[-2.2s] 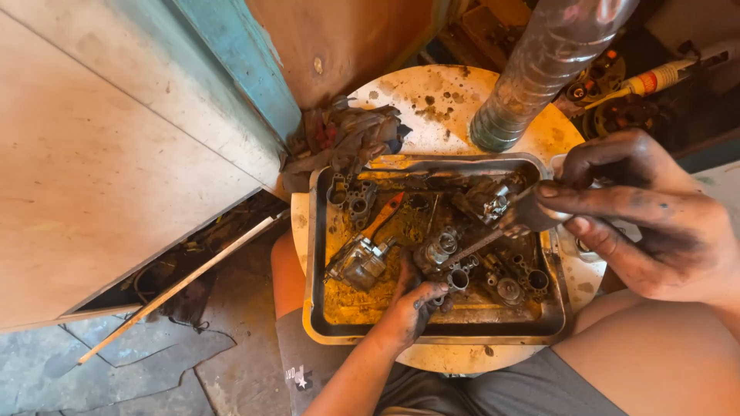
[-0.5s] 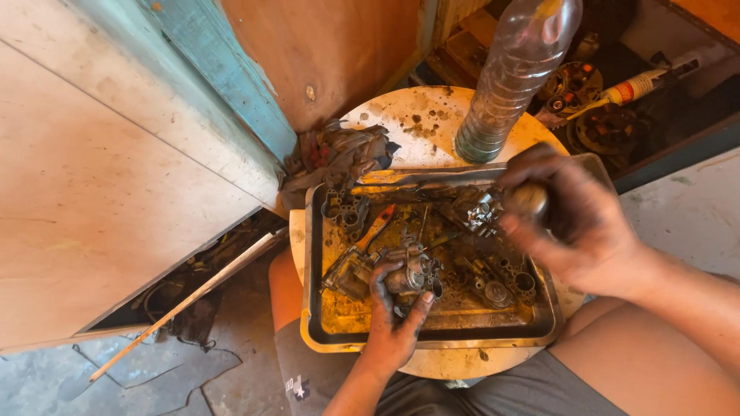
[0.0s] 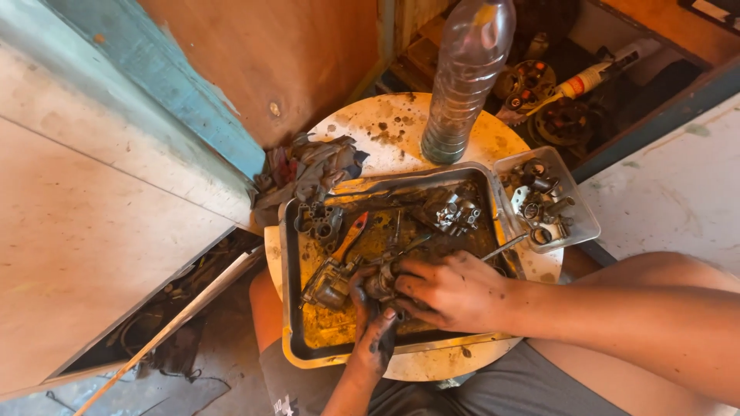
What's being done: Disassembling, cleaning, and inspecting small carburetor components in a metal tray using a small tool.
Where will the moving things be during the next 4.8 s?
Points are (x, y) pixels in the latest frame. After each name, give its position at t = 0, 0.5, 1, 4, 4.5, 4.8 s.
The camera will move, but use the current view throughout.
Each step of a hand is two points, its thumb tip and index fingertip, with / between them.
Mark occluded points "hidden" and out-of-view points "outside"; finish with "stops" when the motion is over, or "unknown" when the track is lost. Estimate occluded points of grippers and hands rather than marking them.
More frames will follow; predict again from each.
stubby dark-handled screwdriver: (476, 260) (471, 265) (466, 250) (376, 214) stops
grimy carburetor body: (382, 285) (382, 283) (384, 282) (367, 288) stops
left hand: (391, 309)/(377, 272) (378, 294)/(368, 263) (379, 288)/(379, 260) (394, 315)/(350, 307) (364, 322)/(340, 293) (342, 314)/(349, 288)
right hand: (402, 303)/(403, 285) (398, 310)/(389, 289) (393, 314)/(396, 283) (420, 280)/(403, 270) (421, 273)/(406, 267) (413, 268)/(401, 270)

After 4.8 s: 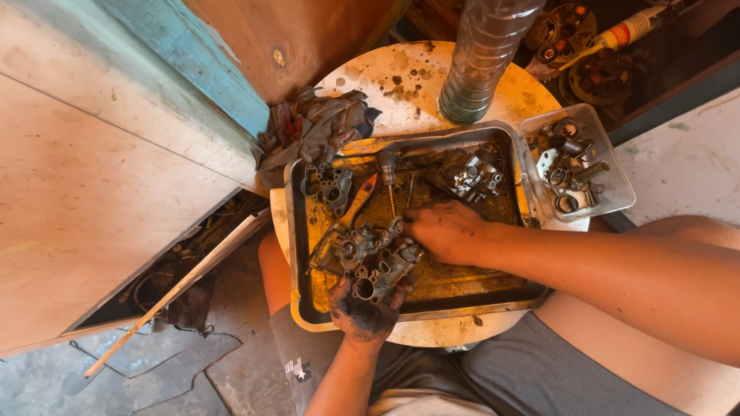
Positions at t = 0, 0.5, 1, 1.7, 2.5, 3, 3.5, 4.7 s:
grimy carburetor body: (375, 261) (375, 262) (380, 262) (384, 255) (367, 262) (401, 263) (354, 265) (359, 266)
left hand: (351, 283)/(359, 256) (343, 275)/(376, 258) (351, 277)/(375, 246) (362, 270)/(364, 231) (351, 278)/(374, 248) (383, 280)/(386, 234) (321, 294)/(337, 250) (333, 285)/(345, 244)
right hand: (427, 237)/(414, 238) (424, 240)/(410, 234) (413, 233)/(403, 223) (441, 213)/(415, 208) (433, 224)/(411, 220) (419, 256)/(408, 249) (429, 258)/(404, 230) (418, 257)/(413, 244)

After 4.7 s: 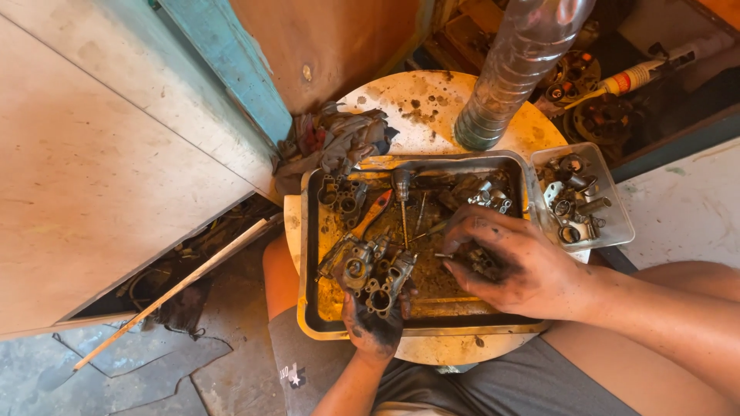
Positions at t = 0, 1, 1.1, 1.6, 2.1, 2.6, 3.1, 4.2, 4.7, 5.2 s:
grimy carburetor body: (375, 275) (421, 285) (421, 285) (419, 284) (422, 283) (423, 283) (414, 267) (420, 278) (416, 270) (418, 273)
left hand: (349, 292)/(361, 253) (408, 284)/(424, 255) (409, 283)/(424, 254) (406, 282)/(421, 252) (411, 280)/(421, 244) (414, 278)/(425, 246) (431, 291)/(400, 249) (438, 298)/(422, 259) (430, 295)/(402, 247) (431, 290)/(415, 249)
right hand: (445, 268)/(443, 255) (429, 288)/(418, 283) (426, 289)/(417, 282) (425, 286)/(406, 273) (430, 286)/(406, 271) (440, 286)/(411, 280) (461, 216)/(450, 196) (455, 288)/(432, 239) (437, 258)/(424, 250) (430, 251)/(429, 244)

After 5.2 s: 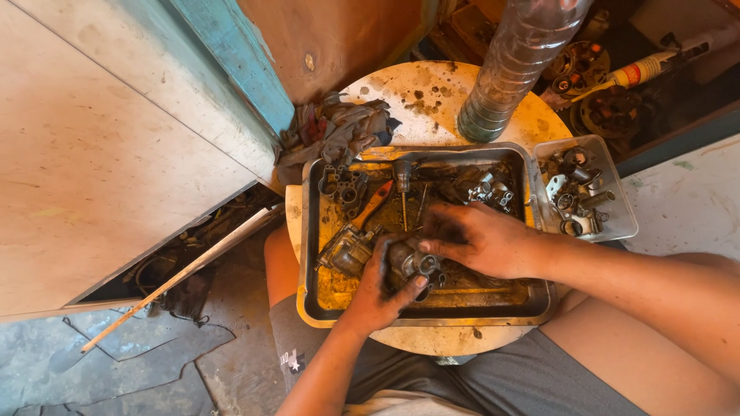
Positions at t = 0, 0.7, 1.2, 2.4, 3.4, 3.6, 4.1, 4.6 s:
grimy carburetor body: (413, 265) (426, 212) (430, 198) (431, 207) (427, 200) stops
carburetor body with shiny fittings: (483, 191) (482, 185) (493, 188) (481, 170) (446, 263) (438, 270) (429, 278) (438, 287)
left hand: (425, 282)/(411, 241) (407, 202)/(394, 204) (441, 200)/(410, 196) (425, 233)/(421, 229) (430, 272)/(423, 226) (400, 253)/(459, 250) (388, 247)/(441, 243) (403, 276)/(437, 245)
right hand: (425, 243)/(425, 236) (469, 196)/(459, 169) (505, 211)/(485, 158) (495, 189)/(481, 157) (484, 215)/(442, 232) (472, 230)/(473, 265) (458, 245)/(452, 249) (478, 224)/(473, 231)

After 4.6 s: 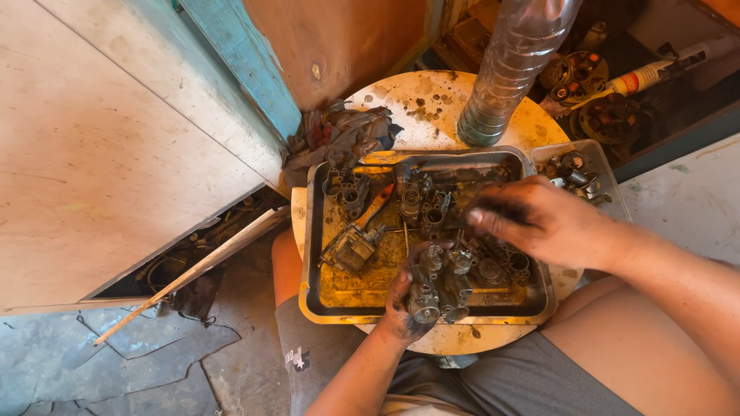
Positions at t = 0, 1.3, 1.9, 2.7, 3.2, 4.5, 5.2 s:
grimy carburetor body: (423, 200) (423, 200) (423, 200) (423, 200) (423, 200) (463, 194) (480, 191)
carburetor body with shiny fittings: (437, 283) (453, 272) (444, 258) (444, 260) (400, 265) (385, 271) (404, 249)
left hand: (401, 271)/(435, 242) (424, 263)/(459, 244) (434, 261)/(428, 232) (423, 257)/(433, 238) (378, 249)/(431, 244) (350, 263)/(383, 245) (436, 271)/(390, 218)
right hand: (471, 216)/(467, 225) (471, 232)/(467, 224) (467, 255)/(462, 248) (483, 193)/(476, 189) (500, 201)/(498, 193) (455, 215)/(466, 185) (490, 214)/(483, 199)

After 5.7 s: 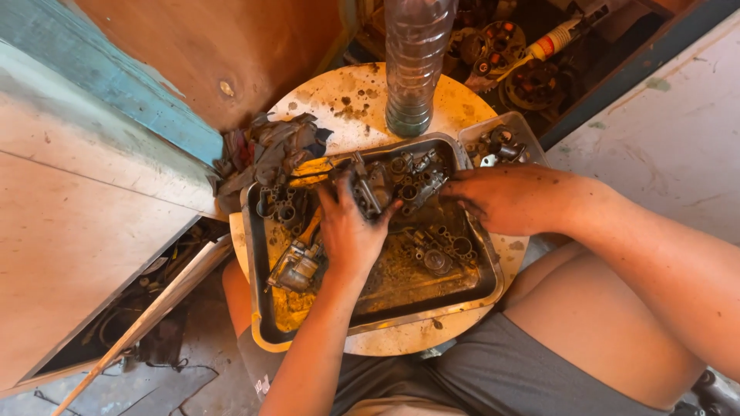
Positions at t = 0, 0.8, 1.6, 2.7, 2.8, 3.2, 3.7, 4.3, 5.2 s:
stubby dark-handled screwdriver: (339, 200) (339, 200) (337, 199) (495, 93) (493, 99) (376, 265) (377, 256) (373, 264) (454, 136)
carburetor body with shiny fittings: (370, 191) (367, 211) stops
thin metal rod: hidden hidden hidden (383, 261) (349, 269) (183, 330) (224, 322) hidden hidden
left hand: (400, 209)/(347, 177) (347, 248)/(316, 212) (328, 244)/(324, 237) (377, 286)/(378, 318) (348, 296)/(360, 329) (245, 311)/(260, 308) (277, 286)/(301, 287) (155, 295)/(226, 313) (309, 238)/(303, 235)
right hand: (457, 197)/(450, 206) (448, 232)/(424, 216) (396, 259)/(400, 250) (441, 127)/(448, 129) (464, 106)/(470, 95) (393, 283)/(365, 251) (387, 268)/(362, 240) (376, 280)/(359, 250) (451, 159)/(459, 124)

